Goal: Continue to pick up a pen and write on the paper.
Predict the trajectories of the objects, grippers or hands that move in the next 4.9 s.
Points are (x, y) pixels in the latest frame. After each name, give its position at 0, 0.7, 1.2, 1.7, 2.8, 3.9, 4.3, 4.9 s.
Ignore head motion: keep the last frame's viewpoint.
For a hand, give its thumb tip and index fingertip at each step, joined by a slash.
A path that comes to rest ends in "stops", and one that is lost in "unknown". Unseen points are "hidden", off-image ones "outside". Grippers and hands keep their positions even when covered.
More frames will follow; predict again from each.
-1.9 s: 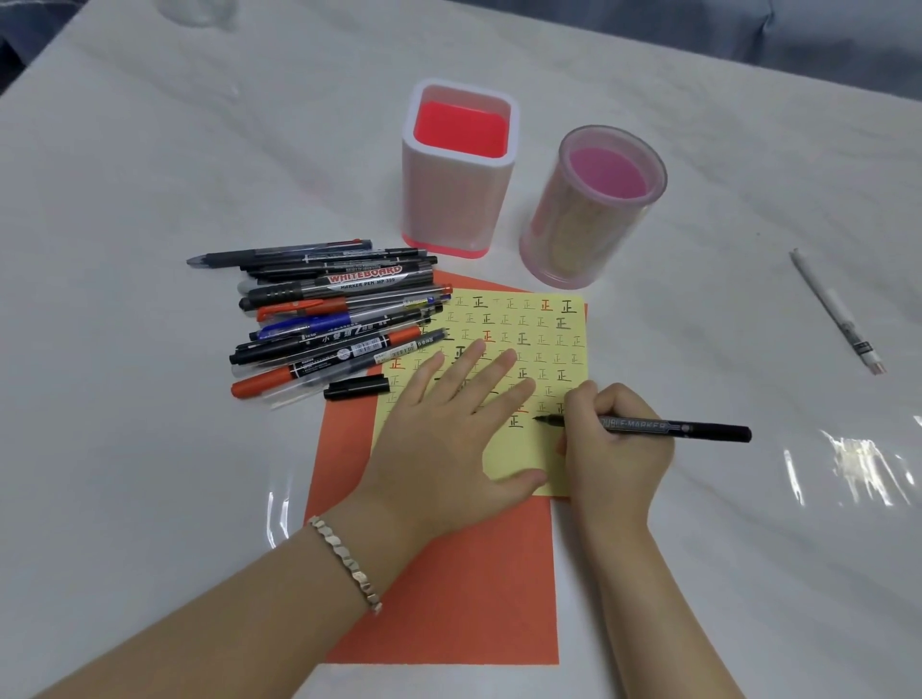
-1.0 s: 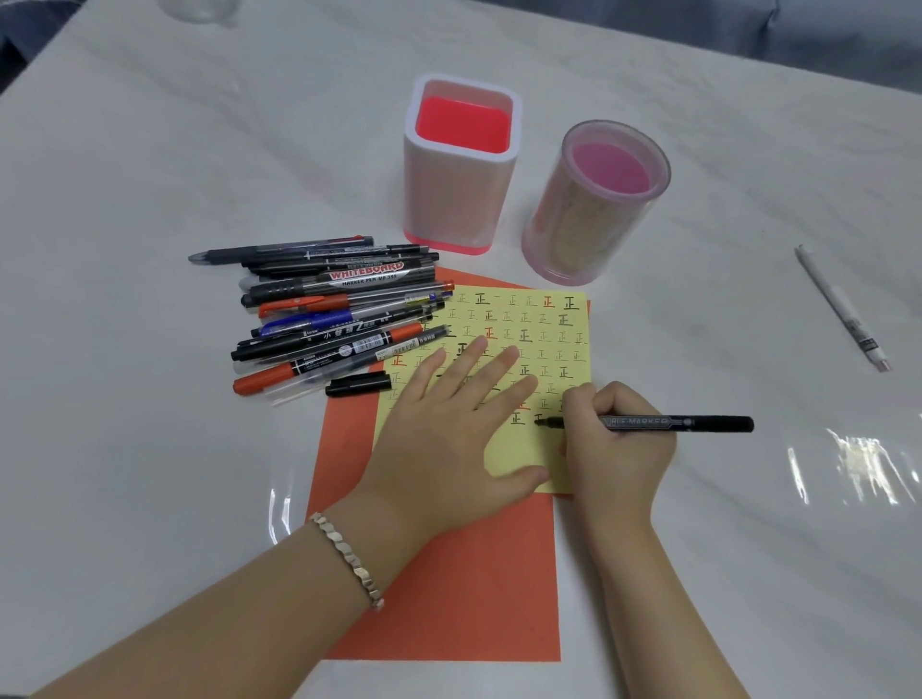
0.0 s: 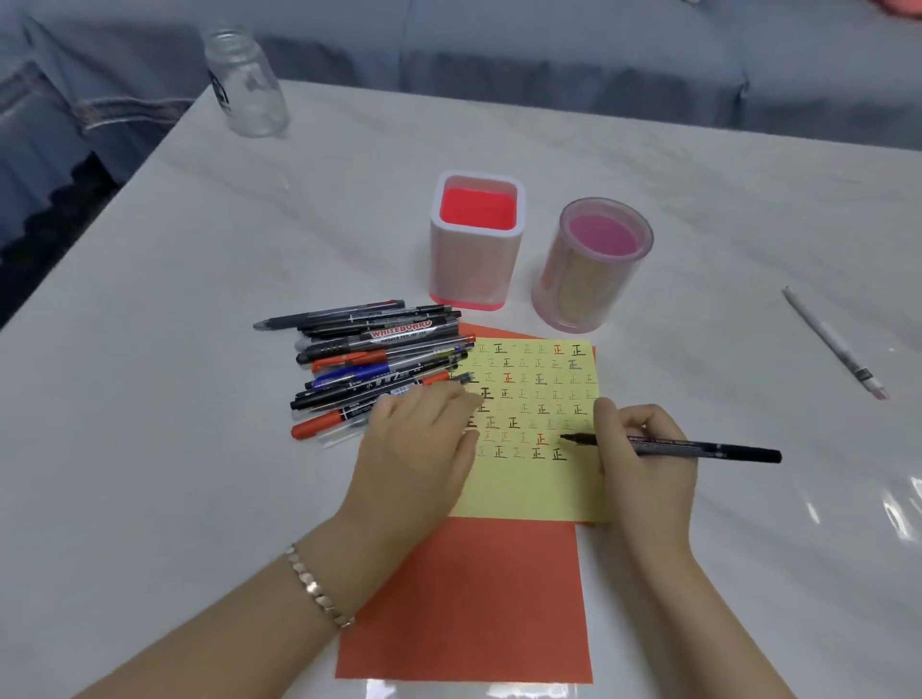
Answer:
black twin-tip marker: (671, 448) (670, 419) (692, 412) (800, 398) hidden hidden hidden hidden
black marker cap: (425, 416) (480, 397) (571, 409) hidden hidden hidden hidden hidden
white retractable pen: (834, 343) (834, 343) (834, 343) (834, 343) (623, 342) (721, 352) (750, 433) (688, 445)
left hand: (474, 429)/(475, 406) (491, 397)/(509, 391) (585, 413)/(602, 410) (738, 405)/(734, 424) (334, 363)/(335, 357) (568, 480)/(553, 412) (584, 481)/(566, 416) (584, 479)/(568, 412)
right hand: (603, 398)/(609, 431) (680, 356)/(589, 396) (658, 347)/(659, 420) (738, 365)/(804, 411) (644, 319)/(657, 294) (773, 307)/(674, 339) (684, 397)/(677, 399) (619, 409)/(619, 456)

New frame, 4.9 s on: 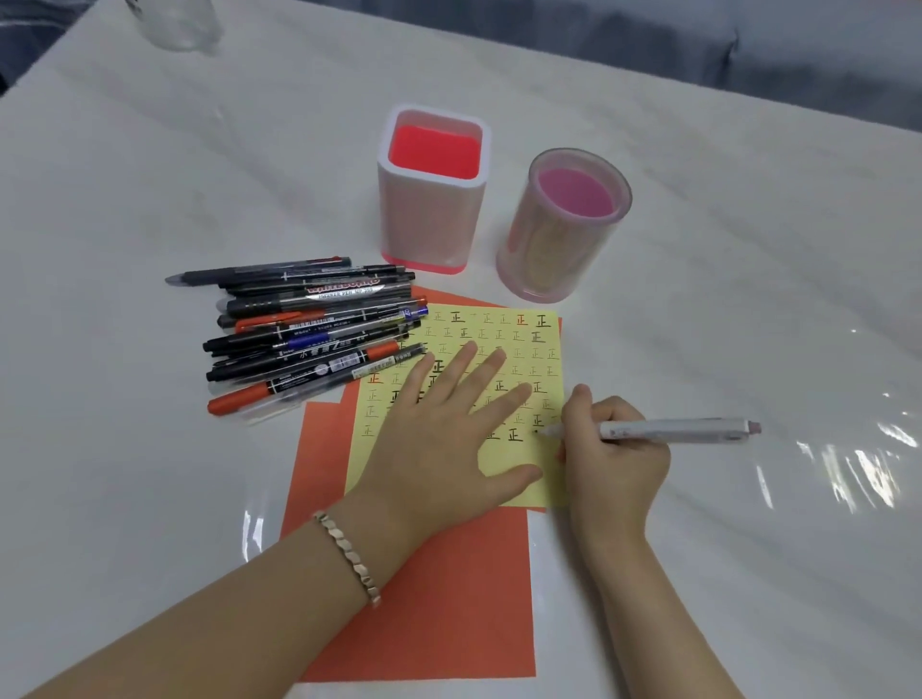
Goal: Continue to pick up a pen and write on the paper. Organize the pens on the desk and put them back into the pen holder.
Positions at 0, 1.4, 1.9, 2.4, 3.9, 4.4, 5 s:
white retractable pen: (648, 429) (646, 435) (649, 435) (646, 432) (681, 406) (702, 83) (555, 177)
orange-capped and black marker pair: (304, 376) (304, 376) (304, 376) (304, 376) hidden hidden (346, 345)
left hand: (538, 462)/(527, 389) (540, 462)/(526, 386) (540, 462)/(526, 386) (539, 460)/(526, 386) (533, 465)/(516, 403) (391, 393)/(403, 349) (281, 417)/(283, 384)
right hand: (580, 389)/(576, 440) (565, 404)/(567, 441) (567, 406)/(571, 444) (565, 400)/(570, 441) (761, 304)/(718, 384) (731, 53)/(740, 25) (559, 275)/(560, 233)

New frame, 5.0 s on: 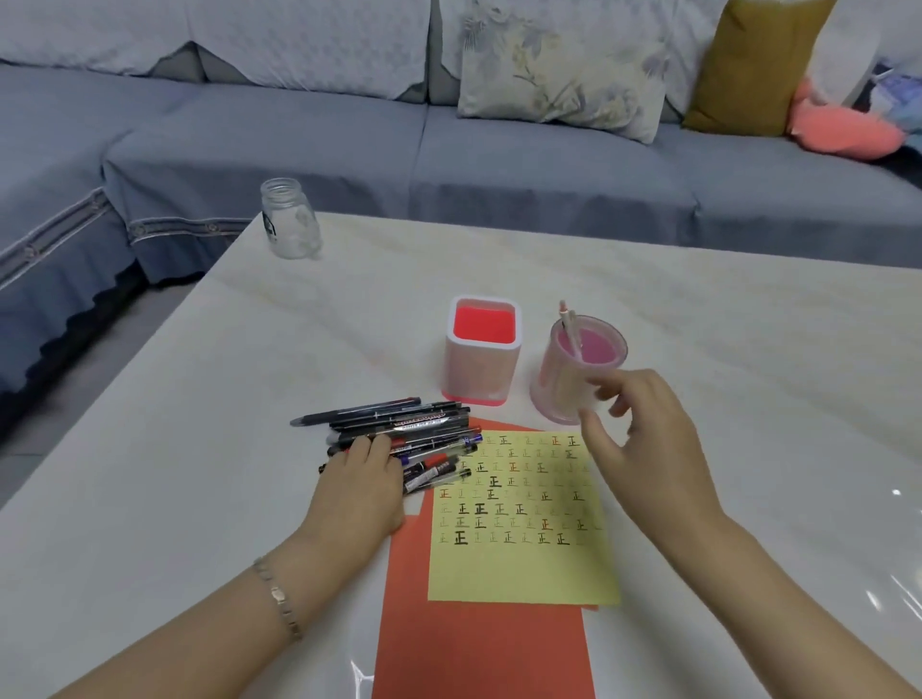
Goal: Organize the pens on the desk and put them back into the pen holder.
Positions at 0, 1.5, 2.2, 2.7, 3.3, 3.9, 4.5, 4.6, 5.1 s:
orange-capped and black marker pair: (425, 466) (504, 496) (480, 297) (484, 320) stops
gel pen with frosted cap: (439, 481) (528, 499) (618, 341) (596, 348) (596, 348) (596, 348) (596, 348) (596, 348) hidden
bunch of blue and clear pens: (429, 448) (429, 448) (429, 448) (429, 448) (392, 487) (475, 463) (538, 449) (570, 409) (658, 298)
black capped marker: hidden hidden hidden hidden hidden (381, 493) (381, 493) (381, 493) (399, 486)
left hand: (368, 530)/(374, 500) (528, 444)/(540, 422) (497, 303)/(503, 275) (393, 506)/(388, 483) (366, 525)/(367, 496) (452, 438)/(455, 409) (539, 402)/(563, 395) (578, 380)/(604, 360) (543, 367)/(544, 313)
right hand: (582, 408)/(579, 381) (517, 414)/(500, 418) (608, 329)/(599, 330) (461, 482)/(446, 450) (461, 527)/(446, 500) (469, 468)/(457, 501) (514, 454)/(500, 459) (543, 403)/(536, 418) (632, 291)/(634, 302)

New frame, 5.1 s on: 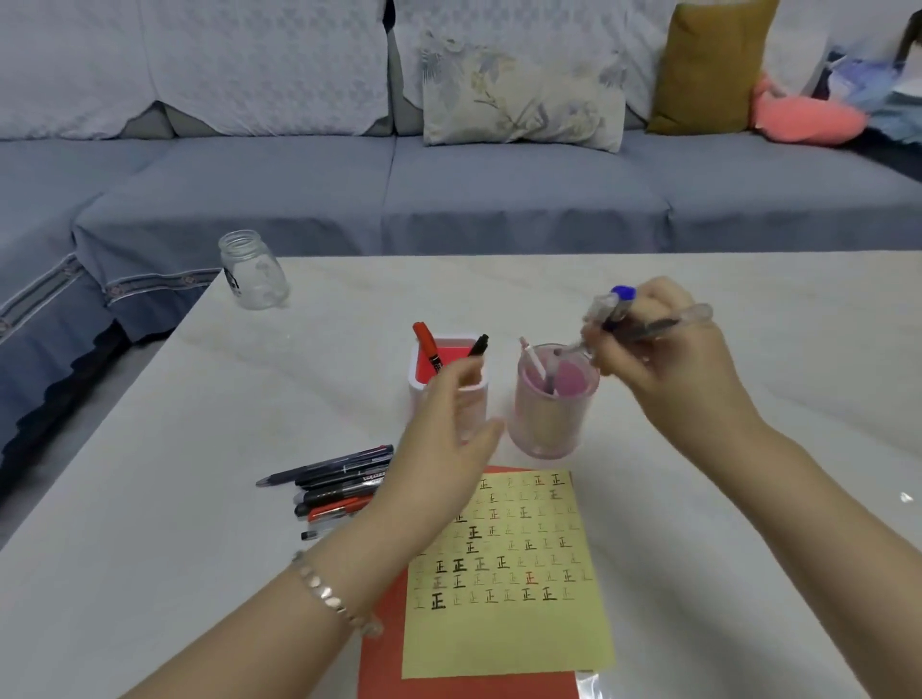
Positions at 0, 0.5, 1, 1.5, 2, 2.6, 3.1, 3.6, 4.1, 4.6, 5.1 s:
bunch of blue and clear pens: (612, 329) (572, 370) (580, 356) stops
black capped marker: (358, 560) (380, 548) (346, 548) (348, 568) (432, 480) (436, 343) (469, 361) stops
clear pen with black end: (354, 525) (354, 525) (354, 525) (350, 533) (458, 464) (615, 358) (583, 382) (583, 382) (583, 382) hidden hidden
red and black clear pen pair: (339, 509) (339, 509) (339, 509) (339, 509) (339, 509) (339, 509) (339, 509) (367, 538) (393, 530) (559, 407) (577, 371)
black whiteboard marker: (363, 486) (363, 486) (363, 486) (363, 486) (363, 486) (363, 486) (363, 486) (363, 486) (363, 486) (391, 478) (383, 489)
black gel pen: hidden hidden hidden hidden hidden hidden hidden (364, 497) (364, 497) (401, 490) (391, 503)
left hand: (502, 413)/(497, 356) (392, 541)/(382, 498) (323, 602)/(318, 566) (343, 560)/(343, 540) (428, 445)/(442, 447) (438, 321)/(441, 317) (394, 486)/(394, 460) (371, 536)/(357, 510) (386, 531)/(386, 517) (408, 478)/(400, 434) (371, 500)/(361, 478)
right hand: (583, 326)/(587, 337) (550, 385)/(571, 370) (397, 539)/(383, 520) (387, 551)/(383, 535) (435, 509)/(469, 521) (617, 340)/(585, 360) (497, 445)/(489, 426) (385, 527)/(384, 499) (415, 548)/(413, 535) (509, 430)/(522, 444) (542, 373)/(555, 369)

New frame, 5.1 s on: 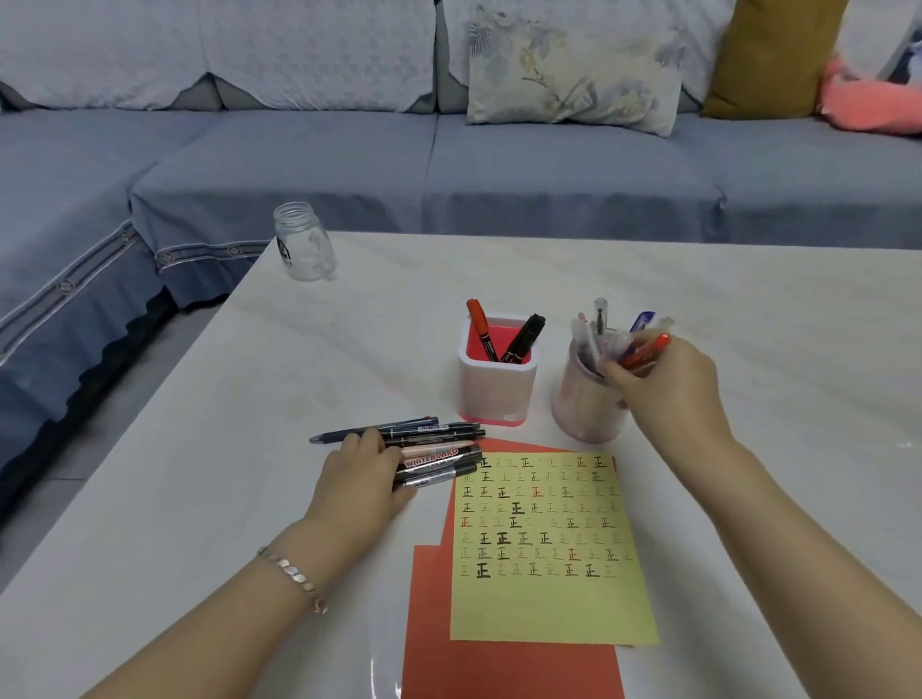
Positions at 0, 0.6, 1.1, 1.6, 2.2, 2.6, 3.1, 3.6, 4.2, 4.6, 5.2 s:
black whiteboard marker: (429, 460) (462, 473) (469, 487) (451, 325) (481, 345) (489, 354) stops
black gel pen: (436, 474) (456, 502) (476, 499) (716, 351) (637, 343) (617, 366) (598, 362) stops
bunch of black and grey markers: (431, 434) (431, 434) (431, 434) (431, 434) (431, 434) (431, 434) (402, 445) (387, 464) (488, 467) (503, 464) (563, 295)
left hand: (419, 469)/(408, 448) (481, 472)/(486, 499) (489, 463)/(509, 477) (485, 314)/(471, 295) (502, 354)/(499, 330) (508, 374)/(501, 371) (397, 465)/(394, 419) (405, 483)/(387, 459) (482, 423)/(499, 411) (496, 419)/(500, 397) (492, 341)/(466, 284)
right hand: (599, 356)/(611, 353) (488, 475)/(460, 431) (531, 491)/(493, 451) (689, 324)/(640, 348) (627, 325)/(628, 334) (605, 366)/(608, 346) (433, 449)/(410, 416) (410, 461)/(421, 453) (477, 459)/(456, 487) (506, 466)/(478, 492) (528, 285)/(537, 314)

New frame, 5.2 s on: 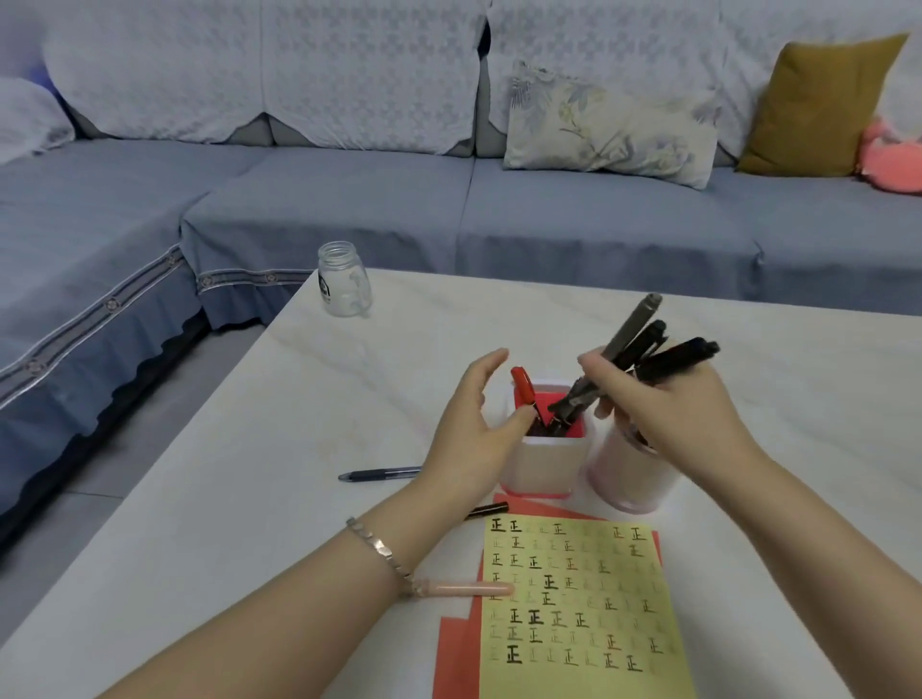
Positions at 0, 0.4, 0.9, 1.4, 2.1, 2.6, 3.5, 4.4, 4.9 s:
bunch of black and grey markers: (619, 368) (572, 384) (564, 408) (573, 399) stops
slim black pen: (486, 510) (486, 510) (486, 510) (418, 523) (640, 412) (580, 400) hidden hidden hidden
dark blue multicolor pen: (383, 473) (383, 473) (383, 473) (408, 484) (467, 449) (546, 458) (685, 445) hidden hidden
peach pen with clear cap: (454, 588) (454, 588) (454, 588) (454, 588) (454, 588) (454, 588) (452, 588) (851, 397) (700, 406)
left hand: (537, 405)/(512, 343) (551, 428)/(517, 356) (529, 454)/(490, 374) (400, 486)/(397, 484) (471, 424)/(474, 401) (530, 442)/(532, 410) (426, 588)/(430, 575) (640, 450)/(632, 411) (671, 437)/(652, 410)
right hand: (582, 353)/(590, 383) (523, 368)/(555, 415) (567, 400)/(546, 380) (446, 526)/(427, 495) (644, 418)/(632, 425) (579, 374)/(567, 349) (670, 419)/(655, 396) (899, 380)/(896, 386) (694, 402)/(682, 409)

